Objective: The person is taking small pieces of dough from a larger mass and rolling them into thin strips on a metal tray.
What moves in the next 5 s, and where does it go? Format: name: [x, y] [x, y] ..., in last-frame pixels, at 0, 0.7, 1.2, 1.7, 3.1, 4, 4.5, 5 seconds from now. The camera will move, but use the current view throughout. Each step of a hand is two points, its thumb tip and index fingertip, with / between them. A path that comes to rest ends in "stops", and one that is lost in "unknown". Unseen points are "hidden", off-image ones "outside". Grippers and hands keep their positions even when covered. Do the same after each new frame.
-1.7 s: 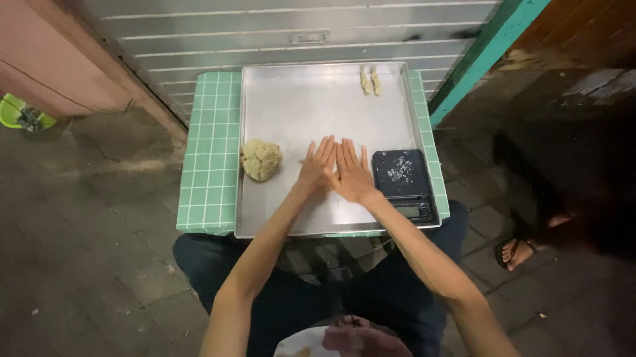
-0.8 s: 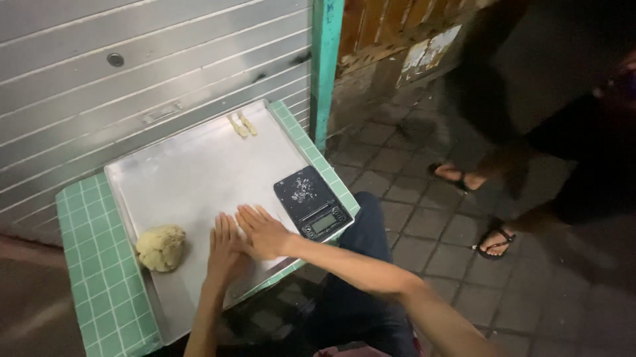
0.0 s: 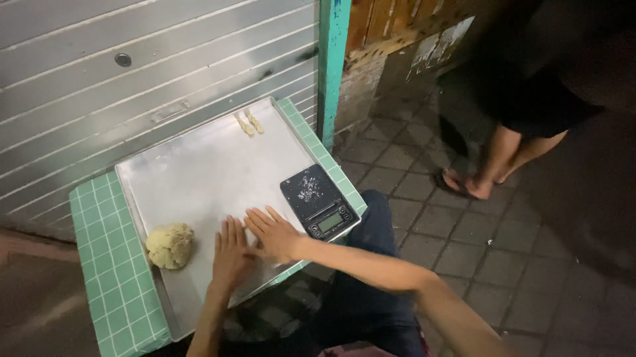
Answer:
left hand: [262, 243]/[239, 221] [234, 202]/[218, 187] [256, 246]/[238, 227] [242, 208]/[225, 193] [241, 204]/[229, 189] [236, 193]/[221, 180] [263, 257]/[246, 235] [235, 201]/[222, 187]
right hand: [246, 253]/[245, 219] [221, 211]/[228, 184] [251, 256]/[248, 228] [229, 211]/[230, 189] [223, 216]/[230, 191] [218, 200]/[228, 176] [251, 269]/[251, 235] [219, 208]/[228, 181]

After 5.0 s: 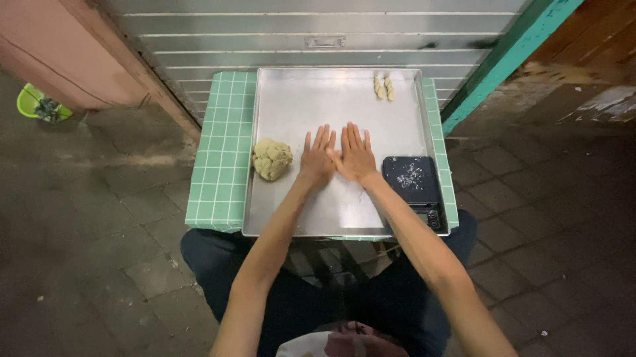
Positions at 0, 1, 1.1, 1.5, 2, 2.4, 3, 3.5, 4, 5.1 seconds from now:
thin dough strip: [335, 188] [333, 193] [333, 188] [334, 159] [332, 199] [332, 190] [329, 158] [334, 194] [338, 209] hidden
left hand: [339, 151]/[333, 132] [350, 222]/[343, 195] [348, 215]/[344, 187] [347, 154]/[343, 133] [339, 239]/[343, 205] [355, 222]/[345, 189] [350, 147]/[342, 125] [355, 221]/[357, 188] [344, 250]/[332, 225] [325, 189]/[318, 161]
right hand: [326, 150]/[343, 130] [337, 223]/[348, 197] [339, 212]/[344, 186] [329, 150]/[344, 133] [343, 237]/[348, 209] [354, 231]/[363, 208] [367, 239]/[369, 218] [351, 221]/[360, 198] [343, 234]/[347, 210] [315, 178]/[324, 147]

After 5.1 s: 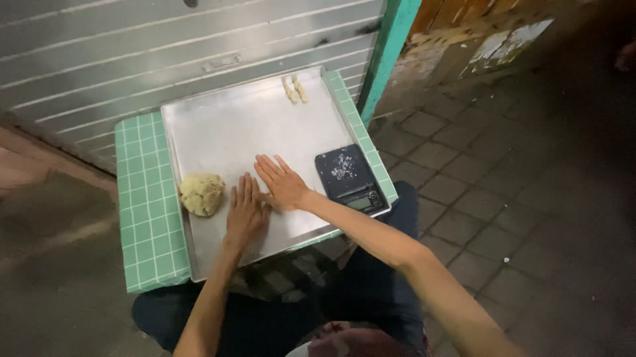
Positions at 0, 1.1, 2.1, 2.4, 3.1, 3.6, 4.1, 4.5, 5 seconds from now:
thin dough strip: hidden [283, 208] [264, 174] [271, 187] [274, 207] [264, 180] [267, 184] [281, 208] [264, 181]
left hand: [270, 205]/[254, 180] [273, 213]/[273, 210] [260, 170]/[249, 150] [275, 198]/[268, 172] [309, 232]/[294, 207] [288, 171]/[273, 151] [289, 176]/[278, 156] [313, 222]/[303, 199] [283, 171]/[275, 151]
right hand: [254, 198]/[254, 165] [299, 205]/[300, 204] [256, 173]/[268, 148] [269, 198]/[275, 172] [308, 238]/[313, 213] [307, 274]/[298, 251] [288, 286]/[292, 273] [292, 288]/[296, 274] [291, 284]/[295, 269]

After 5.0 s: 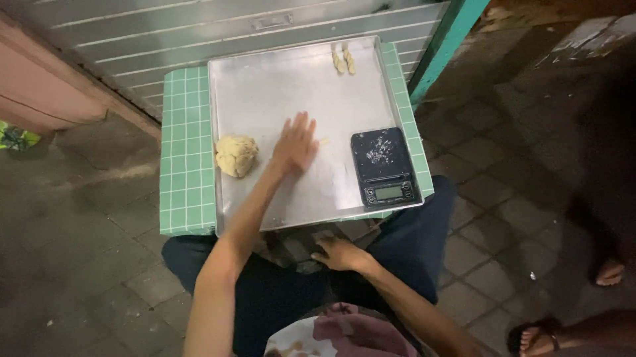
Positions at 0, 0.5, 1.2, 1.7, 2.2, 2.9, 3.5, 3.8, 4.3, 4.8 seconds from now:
thin dough strip: [298, 149] [301, 154] [296, 150] [295, 157] [306, 176] [302, 178] [296, 180] [293, 182] [292, 182] [285, 179]
left hand: [318, 142]/[314, 120] [321, 155]/[323, 130] [314, 155]/[318, 135] [315, 159]/[316, 136] [308, 212]/[313, 192] [284, 189]/[277, 192] [278, 193]/[273, 192] [284, 192]/[280, 189] [278, 186]/[276, 182] [275, 182]/[278, 183]
right hand: [308, 254]/[315, 241] [309, 254]/[317, 242] [310, 253]/[317, 241] [309, 252]/[314, 242] [308, 255]/[320, 253] [321, 258]/[322, 256] [298, 261]/[303, 260] [311, 182]/[308, 178] [309, 182]/[308, 172] [274, 197]/[289, 174]

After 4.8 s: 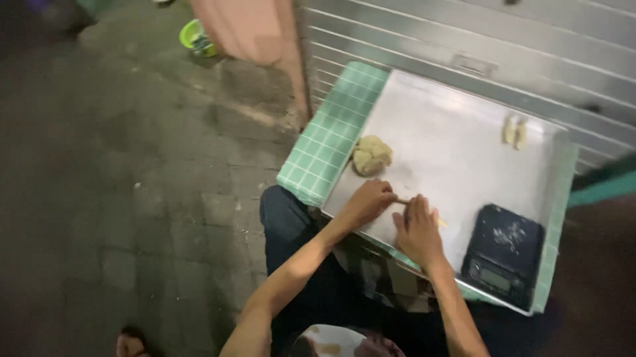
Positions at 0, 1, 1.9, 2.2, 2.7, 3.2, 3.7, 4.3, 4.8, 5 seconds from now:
thin dough strip: [404, 202] [416, 206] [422, 206] [421, 208] [421, 206] [422, 209] [428, 211] [431, 212] [438, 213] [432, 211]
left hand: [394, 199]/[395, 201] [415, 209]/[416, 205] [422, 210]/[422, 209] [418, 209]/[422, 209] [421, 209]/[420, 207] [422, 208]/[423, 208] [425, 208]/[419, 211] [428, 215]/[429, 212] [428, 209]/[417, 210] [417, 205]/[410, 207]
right hand: [393, 212]/[411, 200] [417, 214]/[417, 204] [418, 210]/[416, 205] [421, 211]/[420, 209] [420, 213]/[419, 207] [425, 214]/[422, 212] [431, 217]/[429, 213] [437, 217]/[432, 209] [447, 220]/[448, 211] [451, 221]/[450, 230]

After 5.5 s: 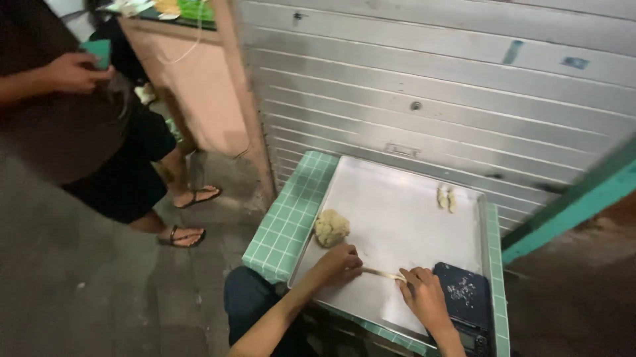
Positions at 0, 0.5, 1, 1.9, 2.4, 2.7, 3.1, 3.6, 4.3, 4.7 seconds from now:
thin dough strip: [379, 273] [359, 265] [363, 266] [377, 264] [382, 245] [379, 257] [375, 275] [381, 267] [381, 266] [376, 283]
left hand: [363, 270]/[361, 268] [351, 267]/[348, 268] [349, 265]/[345, 267] [369, 283]/[372, 261] [372, 252]/[380, 228] [374, 277]/[374, 250] [370, 304]/[366, 276] [377, 291]/[382, 265] [381, 291]/[383, 262] [369, 298]/[375, 283]
right hand: [398, 282]/[400, 272] [352, 267]/[355, 265] [352, 265]/[351, 264] [370, 283]/[383, 264] [377, 240]/[395, 227] [370, 265]/[388, 247] [383, 292]/[389, 280] [378, 284]/[390, 265] [372, 289]/[384, 261] [395, 299]/[395, 288]

